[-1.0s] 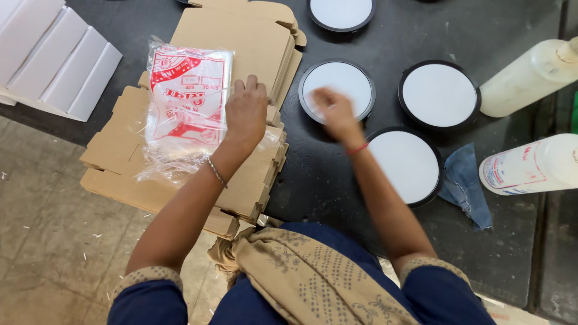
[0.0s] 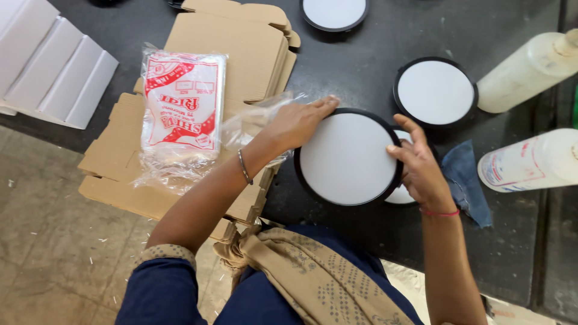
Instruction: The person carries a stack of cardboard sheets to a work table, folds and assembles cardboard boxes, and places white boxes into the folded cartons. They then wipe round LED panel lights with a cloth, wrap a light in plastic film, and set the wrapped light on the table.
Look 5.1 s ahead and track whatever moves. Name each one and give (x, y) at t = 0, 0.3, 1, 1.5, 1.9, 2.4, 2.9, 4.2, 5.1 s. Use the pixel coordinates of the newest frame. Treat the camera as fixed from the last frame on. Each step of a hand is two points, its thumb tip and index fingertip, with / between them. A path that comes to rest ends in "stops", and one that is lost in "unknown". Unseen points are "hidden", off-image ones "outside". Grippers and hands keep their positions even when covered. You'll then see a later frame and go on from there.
round white LED panel light with black rim: (348, 157) (337, 191) (363, 157) (368, 175) (371, 163) (353, 140) (321, 137) (320, 121) (326, 115)
clear plastic bag: (262, 122) (304, 126) (355, 102) (359, 108) (358, 112) (340, 123) (314, 127) (333, 111) (348, 95)
left hand: (306, 118)/(334, 97) (333, 149)/(368, 135) (311, 128)/(310, 106) (332, 128)/(333, 118) (323, 133)/(321, 128) (350, 188)/(345, 172) (379, 125)/(382, 116) (357, 86)/(345, 83) (324, 67)/(322, 74)
right hand: (390, 148)/(396, 117) (377, 173)/(372, 135) (407, 160)/(403, 132) (411, 178)/(408, 149) (413, 175)/(413, 149) (390, 151)/(402, 143) (363, 146)/(368, 136) (387, 95)/(379, 87) (420, 66)/(416, 69)

